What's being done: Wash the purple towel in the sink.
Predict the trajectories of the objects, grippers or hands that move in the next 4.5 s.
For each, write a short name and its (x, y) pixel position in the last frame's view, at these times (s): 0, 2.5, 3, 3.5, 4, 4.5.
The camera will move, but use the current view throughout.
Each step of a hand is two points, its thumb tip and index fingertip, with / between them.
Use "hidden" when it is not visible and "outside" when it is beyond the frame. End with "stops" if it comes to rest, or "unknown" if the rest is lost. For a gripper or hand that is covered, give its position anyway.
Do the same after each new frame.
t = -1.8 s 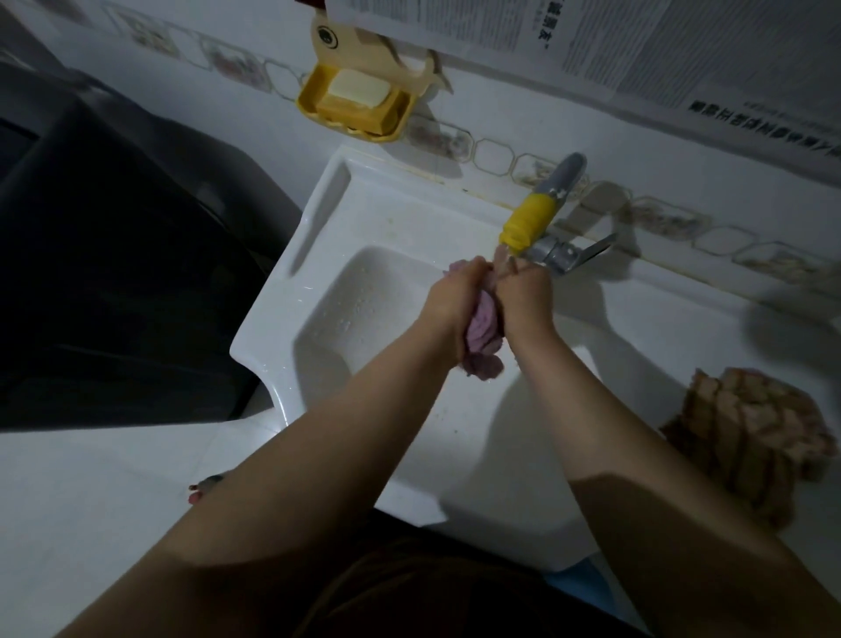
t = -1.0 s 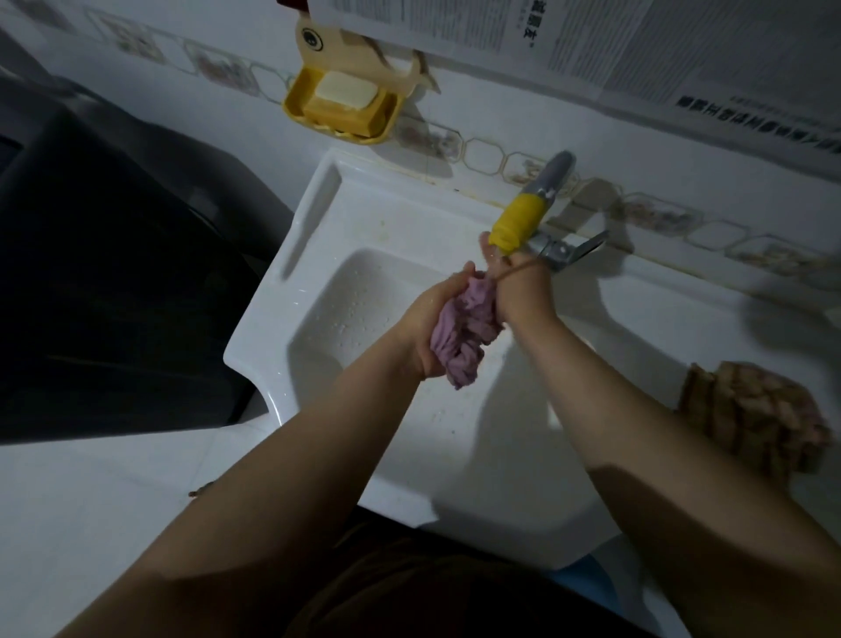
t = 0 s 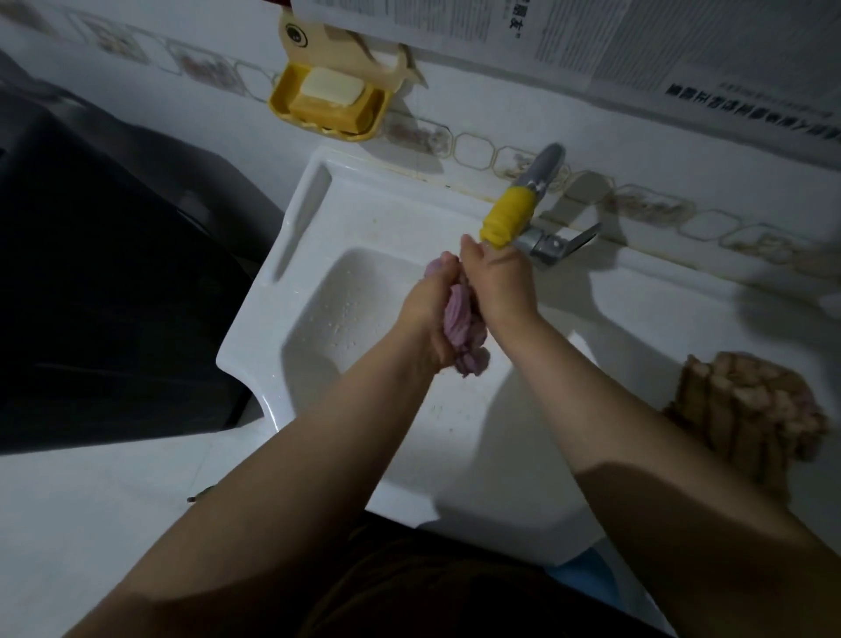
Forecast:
purple towel: (460, 320) (476, 307) (467, 305) (508, 290) (431, 310) (448, 271)
left hand: (451, 261)/(470, 267) (471, 303)/(463, 313) (442, 294)/(430, 289) (535, 304)/(515, 300) (401, 255)/(401, 201) (431, 284)/(453, 291)
right hand: (459, 236)/(464, 277) (558, 225)/(524, 257) (491, 329)/(493, 291) (404, 362)/(424, 399) (453, 387)/(461, 353) (432, 271)/(461, 246)

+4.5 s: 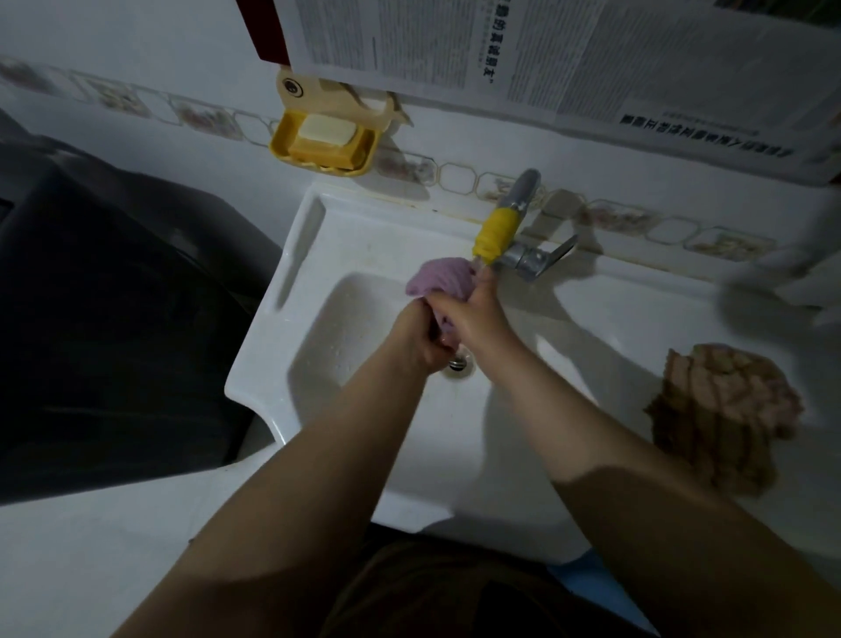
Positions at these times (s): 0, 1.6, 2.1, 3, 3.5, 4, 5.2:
purple towel: (443, 287) (472, 304) (497, 322) (458, 341) (441, 359) (389, 336) (452, 334)
left hand: (428, 301)/(449, 305) (466, 298)/(477, 328) (464, 316)/(450, 297) (431, 282)/(484, 343) (401, 413)/(405, 405) (427, 339)/(436, 351) (435, 343)/(418, 328)
right hand: (429, 288)/(454, 263) (483, 256)/(480, 265) (495, 268)/(557, 239) (469, 360)/(465, 362) (485, 321)/(518, 325) (424, 373)/(421, 363) (446, 356)/(466, 316)

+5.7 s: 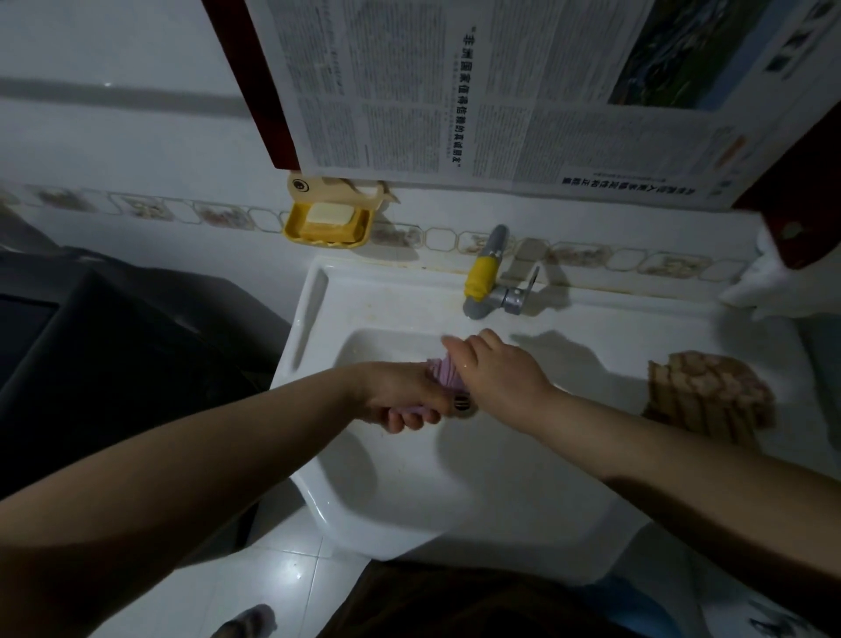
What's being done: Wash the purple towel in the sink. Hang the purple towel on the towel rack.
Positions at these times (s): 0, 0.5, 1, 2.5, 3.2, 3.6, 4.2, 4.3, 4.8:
purple towel: (444, 376) (446, 353) (451, 362) (430, 334) (447, 350) (455, 390) (407, 426) (371, 409) (57, 167)
left hand: (453, 417)/(449, 409) (451, 347)/(436, 334) (428, 371)/(417, 356) (445, 322)/(441, 303) (443, 353)/(441, 320) (446, 386)/(438, 373) (363, 288)/(365, 304) (361, 277)/(363, 285) (100, 251)/(123, 251)
right hand: (476, 384)/(457, 341) (422, 379)/(445, 374) (448, 385)/(448, 348) (396, 360)/(413, 356) (422, 358)/(443, 339) (479, 354)/(471, 346) (408, 370)/(422, 346) (378, 421)/(404, 376) outside

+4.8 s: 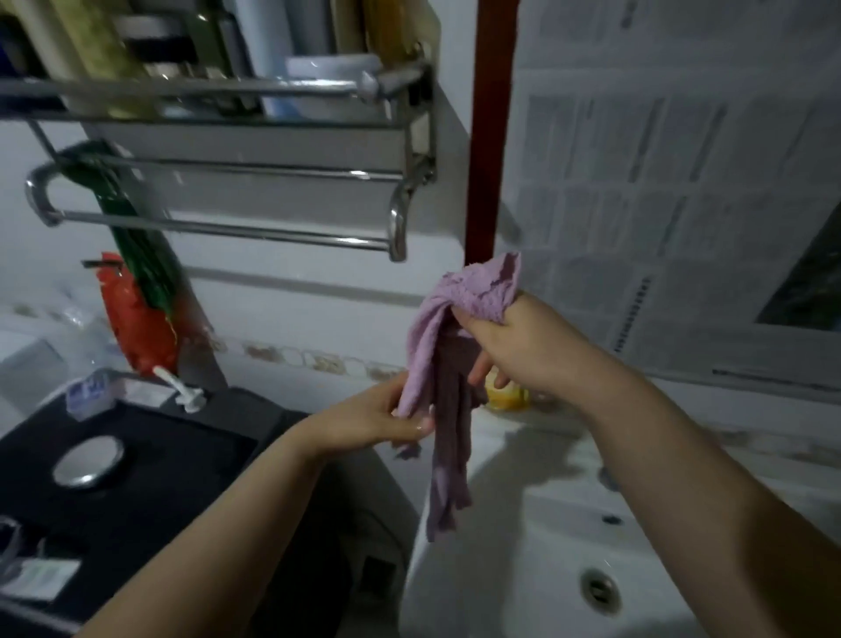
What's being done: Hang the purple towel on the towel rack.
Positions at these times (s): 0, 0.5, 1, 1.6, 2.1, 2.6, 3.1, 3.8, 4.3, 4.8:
purple towel: (449, 362) (249, 203) (264, 226) (272, 232) (273, 240) (262, 250) (271, 245) (262, 257) (257, 265) (267, 266)
left hand: (447, 415)/(439, 414) (253, 182)/(256, 185) (261, 177)/(268, 165) (261, 163)/(264, 159) (270, 207)/(246, 166) (263, 192)/(257, 172) (254, 197)/(252, 199) (224, 237)/(219, 223) (235, 196)/(232, 232) (221, 178)/(224, 183)
right hand: (446, 300)/(438, 317) (235, 232)/(277, 177) (300, 156)/(333, 154) (301, 169)/(328, 157) (302, 134)/(343, 141) (266, 183)/(280, 162) (268, 167)/(287, 171) (315, 226)/(334, 237) (273, 193)/(331, 224) (349, 171)/(352, 164)

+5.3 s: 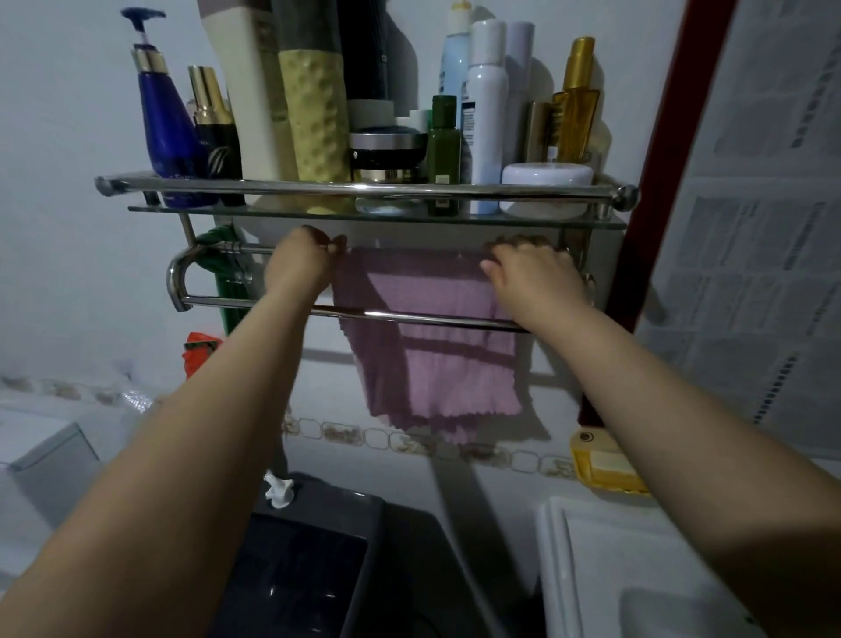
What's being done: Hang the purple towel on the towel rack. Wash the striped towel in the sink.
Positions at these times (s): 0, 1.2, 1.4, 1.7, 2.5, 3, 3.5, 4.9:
purple towel: (427, 339) (322, 322) (348, 327) (357, 338) (400, 338) hidden hidden hidden
chrome faucet lever: hidden hidden hidden hidden hidden (838, 547) (838, 547) (819, 545)
left hand: (342, 235)/(333, 259) (201, 268)/(187, 265) (269, 261)/(265, 246) (373, 263)/(365, 251) (604, 404)/(609, 399) outside outside outside
right hand: (486, 255)/(493, 255) (382, 281)/(397, 258) (400, 281)/(410, 262) (415, 274)/(402, 248) (649, 401)/(633, 390) outside outside (803, 541)/(803, 551)

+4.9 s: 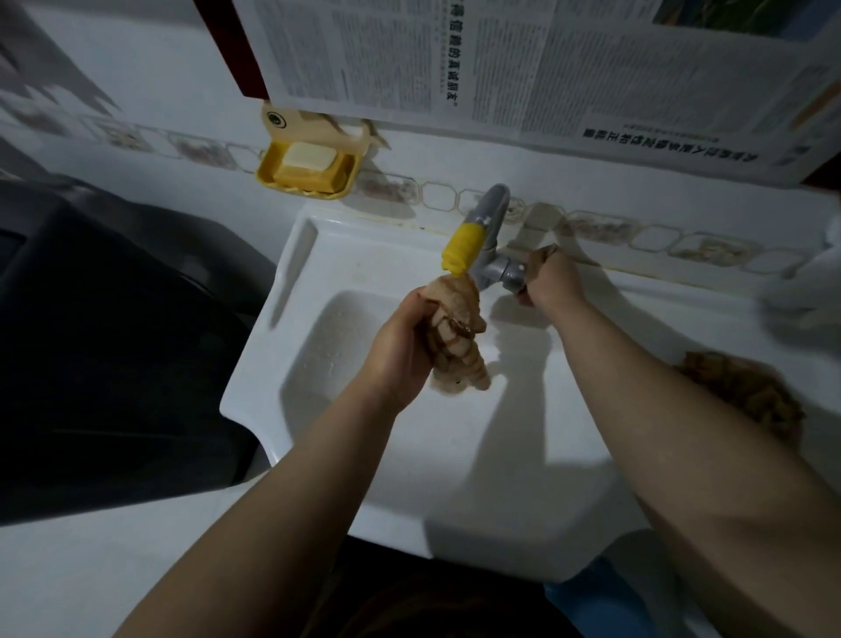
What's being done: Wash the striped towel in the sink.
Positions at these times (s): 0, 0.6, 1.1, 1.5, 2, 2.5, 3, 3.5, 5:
tan striped towel: (453, 333) (452, 344) (434, 343) (436, 338) (446, 374) (450, 365) (445, 355) (456, 364) (437, 391)
left hand: (440, 303)/(468, 310) (431, 313)/(458, 308) (412, 305)/(414, 327) (413, 284)/(429, 306) (439, 289)/(451, 305) (445, 293)/(461, 315) (416, 302)/(428, 315) (442, 292)/(449, 315) (447, 305)/(420, 307)
right hand: (529, 256)/(526, 266) (517, 242)/(525, 270) (466, 285)/(455, 292) (439, 280)/(447, 317) (451, 273)/(439, 300) (459, 272)/(452, 298) (448, 319)/(448, 335) (449, 276)/(440, 301) (434, 286)/(434, 318)

